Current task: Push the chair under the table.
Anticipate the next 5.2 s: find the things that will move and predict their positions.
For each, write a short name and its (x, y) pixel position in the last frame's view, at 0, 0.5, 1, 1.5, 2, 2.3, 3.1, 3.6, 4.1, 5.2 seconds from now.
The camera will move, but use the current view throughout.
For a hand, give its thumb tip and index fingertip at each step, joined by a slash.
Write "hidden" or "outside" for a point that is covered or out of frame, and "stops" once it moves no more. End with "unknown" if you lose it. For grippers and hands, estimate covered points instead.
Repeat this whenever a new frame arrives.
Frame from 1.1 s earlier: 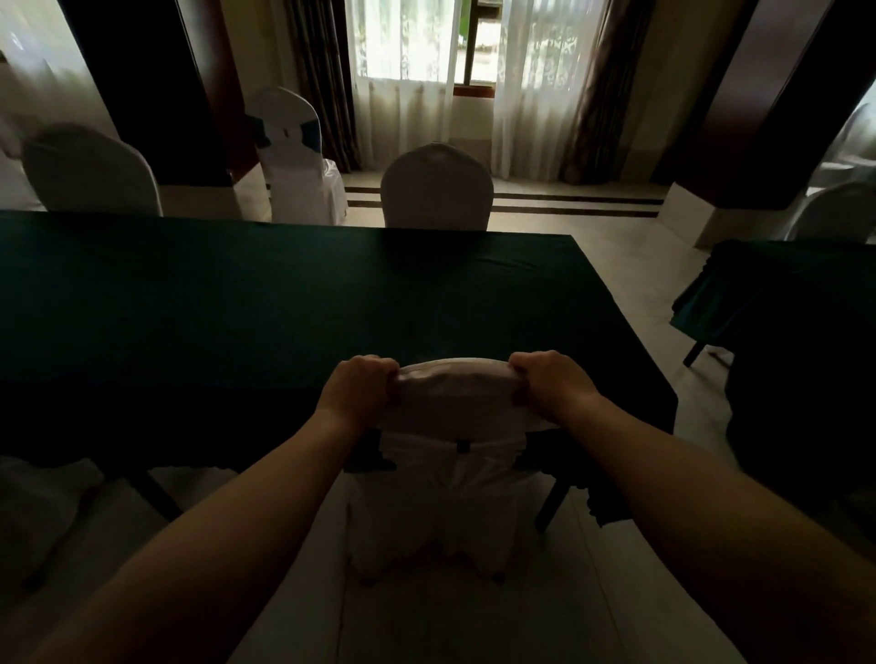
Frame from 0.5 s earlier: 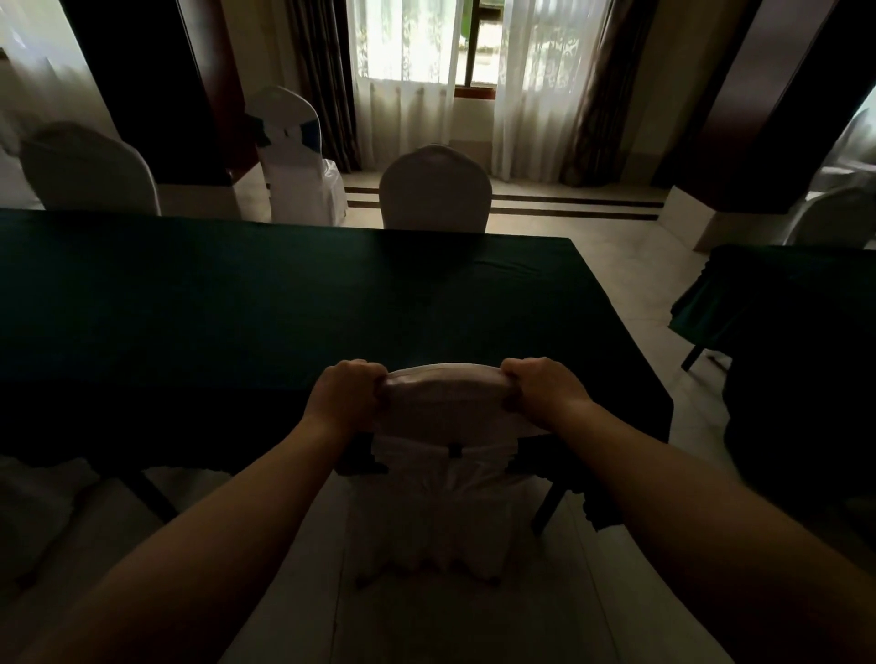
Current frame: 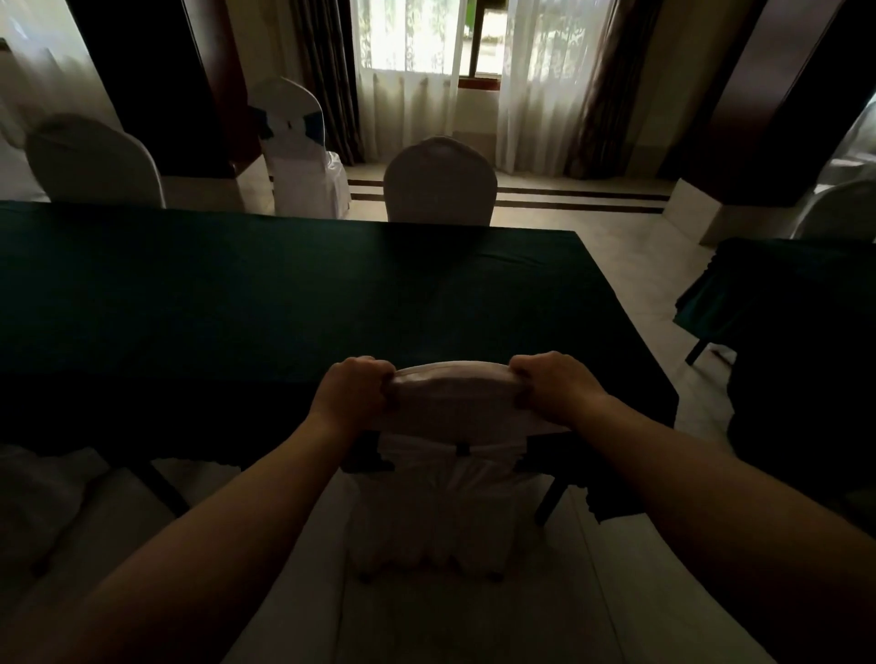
white-covered chair with blue sash: (448, 459) (449, 459) (427, 487) (427, 487) hidden hidden hidden hidden hidden hidden
white-covered chair with blue sash: (34, 504) (34, 504) (34, 504) (34, 504) (34, 504) (34, 504) outside outside outside outside
left hand: (396, 387)/(393, 380) (392, 394)/(386, 382) (288, 415)/(233, 360) outside outside outside outside outside outside outside
right hand: (513, 396)/(512, 385) (510, 397)/(506, 382) (361, 403)/(357, 340) outside outside outside outside outside outside outside

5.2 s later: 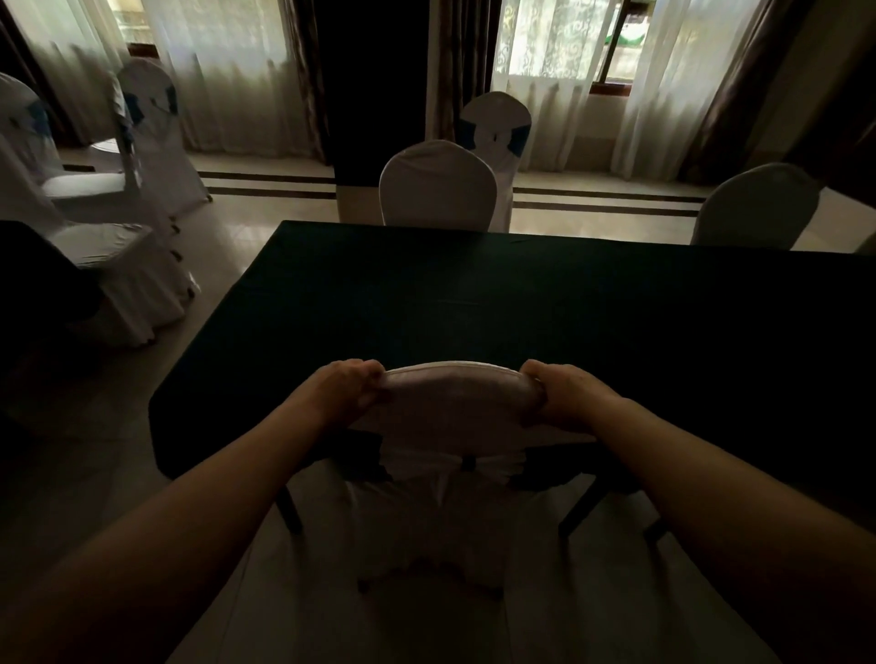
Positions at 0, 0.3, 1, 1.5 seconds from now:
left hand: (387, 391)/(385, 375) (372, 402)/(370, 381) (352, 403)/(351, 386) (354, 406)/(351, 389)
right hand: (520, 422)/(517, 385) (539, 419)/(533, 397) (522, 416)/(515, 394) (527, 421)/(518, 399)

